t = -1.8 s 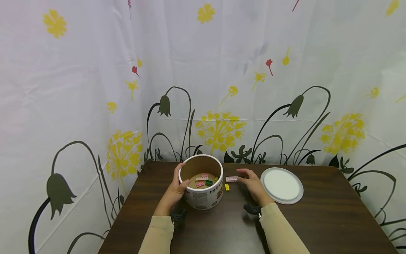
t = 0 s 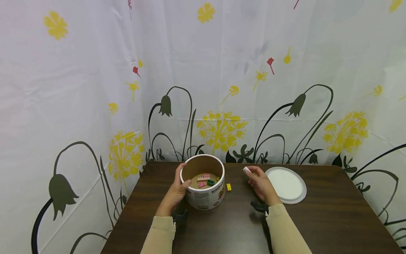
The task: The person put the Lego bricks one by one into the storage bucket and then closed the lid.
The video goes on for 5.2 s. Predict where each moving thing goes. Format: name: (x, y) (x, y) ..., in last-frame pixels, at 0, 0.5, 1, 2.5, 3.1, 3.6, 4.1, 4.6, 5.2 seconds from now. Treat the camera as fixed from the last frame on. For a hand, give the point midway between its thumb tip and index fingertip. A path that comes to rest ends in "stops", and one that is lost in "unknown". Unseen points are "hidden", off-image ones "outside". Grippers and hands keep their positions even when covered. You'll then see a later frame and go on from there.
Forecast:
light pink Lego brick: (247, 171) (251, 178) (243, 176) (198, 155) (203, 177) stops
right hand: (238, 170) (241, 175) (236, 177) (191, 155) (193, 155) (197, 156) (206, 158) (230, 171) (224, 179)

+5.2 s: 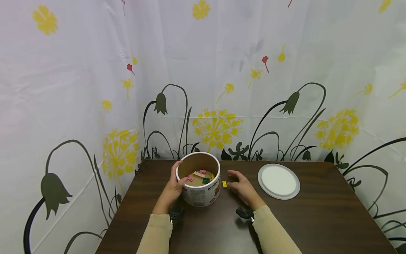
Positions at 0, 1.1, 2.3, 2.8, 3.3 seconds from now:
small yellow Lego brick: (225, 183) (224, 181) (205, 145) hidden hidden
right hand: (220, 177) (214, 180) (199, 144) (185, 155) (190, 155)

